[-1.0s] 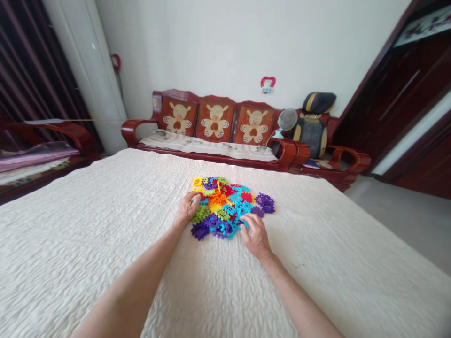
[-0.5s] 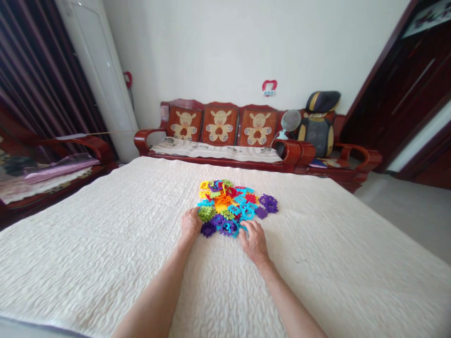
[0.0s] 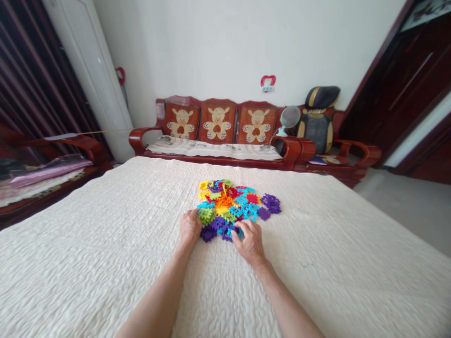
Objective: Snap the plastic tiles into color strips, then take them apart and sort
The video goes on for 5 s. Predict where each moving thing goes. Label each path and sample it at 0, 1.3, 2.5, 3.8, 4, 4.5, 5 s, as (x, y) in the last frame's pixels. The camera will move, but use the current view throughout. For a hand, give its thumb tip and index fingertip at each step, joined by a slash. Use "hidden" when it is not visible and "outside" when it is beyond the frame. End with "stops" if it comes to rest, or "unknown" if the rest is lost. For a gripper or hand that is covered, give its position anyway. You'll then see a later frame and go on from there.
solid purple square tile: (264, 214) (263, 213) (273, 206) (285, 214) stops
right hand: (233, 231)/(234, 226) (262, 217)/(263, 211) (278, 208)/(274, 201) (262, 218)/(258, 214) (251, 227)/(248, 224) (247, 231)/(244, 221) (251, 229)/(245, 218)

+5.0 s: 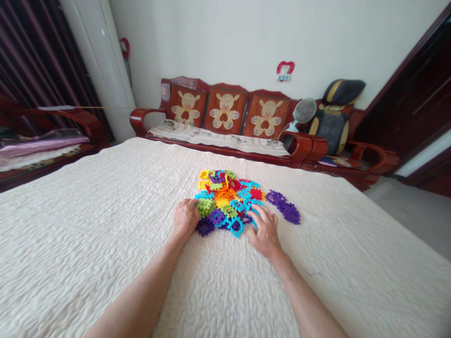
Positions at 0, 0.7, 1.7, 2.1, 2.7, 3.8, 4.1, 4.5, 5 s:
light blue square frame tile: hidden hidden hidden (258, 225) (263, 240) stops
small purple tile: hidden (248, 222) (251, 211) (261, 209) (281, 207) (285, 221) stops
purple square tile: hidden hidden (232, 227) (232, 227) (232, 227) (230, 221) (230, 221) (233, 222) (243, 212)
left hand: (193, 207)/(199, 202) (193, 207)/(198, 201) (194, 206)/(198, 202) (194, 207)/(198, 202) (194, 207)/(198, 202) (187, 212)/(196, 203) (189, 221)/(200, 213) stops
right hand: (254, 227)/(248, 214) (250, 226)/(247, 217) (250, 219)/(251, 209) (261, 214)/(264, 206) (278, 209)/(281, 203) (226, 229)/(230, 213) (228, 228)/(227, 214) (233, 226)/(231, 216) (243, 219)/(244, 216)

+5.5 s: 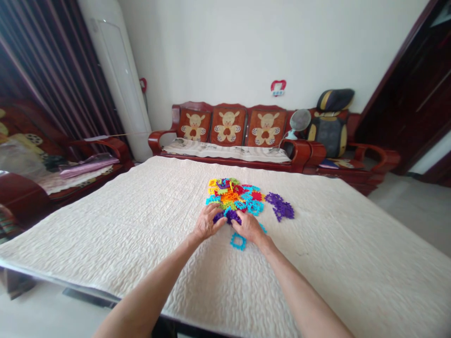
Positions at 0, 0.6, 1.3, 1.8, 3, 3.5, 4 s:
purple square tile: (235, 217) (266, 214) hidden hidden hidden hidden hidden
left hand: (221, 218)/(222, 212) (194, 211)/(195, 209) stops
right hand: (234, 220)/(236, 220) (264, 212)/(266, 213) (269, 210)/(263, 205) (280, 206)/(275, 204) (270, 218)/(262, 212) stops

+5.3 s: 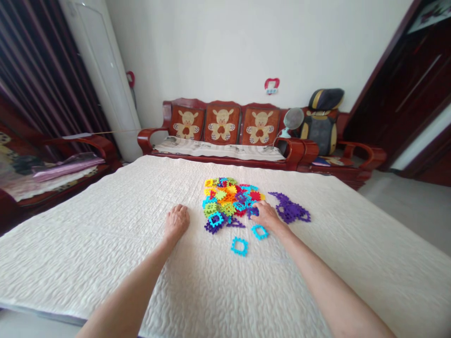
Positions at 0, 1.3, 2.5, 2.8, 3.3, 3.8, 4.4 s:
purple triangle frame tile: (235, 223) (235, 223) (236, 221) (228, 235) hidden hidden hidden
purple perforated tile: (252, 212) (291, 206) hidden hidden hidden hidden hidden
left hand: (187, 212)/(188, 211) (186, 212)/(188, 211) (186, 212)/(187, 212) (186, 212)/(187, 212) (186, 212)/(187, 213) (186, 212)/(187, 213) (189, 222)/(191, 221)
right hand: (253, 216)/(253, 207) (282, 199)/(284, 194) (235, 220)/(231, 219) (220, 220)/(218, 218) (213, 231)/(215, 217) (211, 236)/(212, 221) (213, 231)/(219, 219)

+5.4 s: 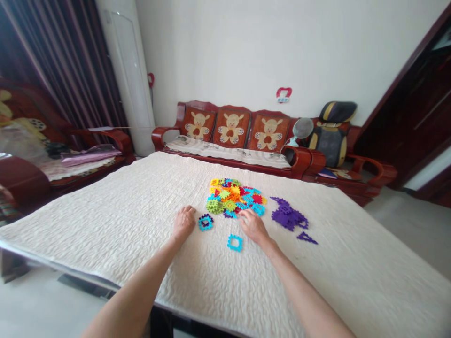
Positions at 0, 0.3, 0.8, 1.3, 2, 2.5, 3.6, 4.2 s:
light blue square frame tile: (205, 223) (206, 223) (209, 227) (218, 218) (222, 222) stops
purple square frame tile: (206, 221) (206, 221) (206, 221) (206, 221) (240, 211) (271, 211) (271, 211) hidden
purple square frame tile: hidden hidden hidden hidden hidden hidden (233, 210) (270, 206)
right hand: (243, 219)/(239, 214) (207, 220)/(208, 216) (211, 223)/(211, 221) (216, 217)/(214, 213) (242, 215)/(240, 209) (244, 215)/(243, 210) (240, 210)/(236, 209) (285, 207)/(281, 208)

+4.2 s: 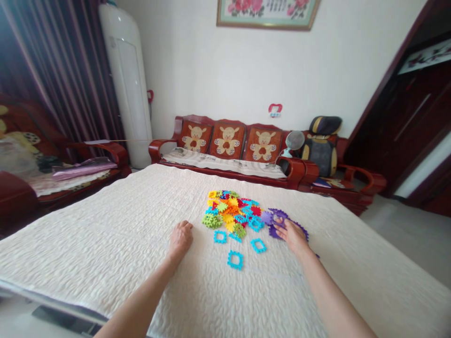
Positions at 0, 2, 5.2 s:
purple square frame tile: (268, 218) (282, 214) (282, 214)
left hand: (188, 229)/(193, 228) (230, 194)/(228, 191) (223, 208)/(225, 207)
right hand: (284, 219)/(280, 220) (242, 221)/(238, 219) (243, 220)/(239, 218)

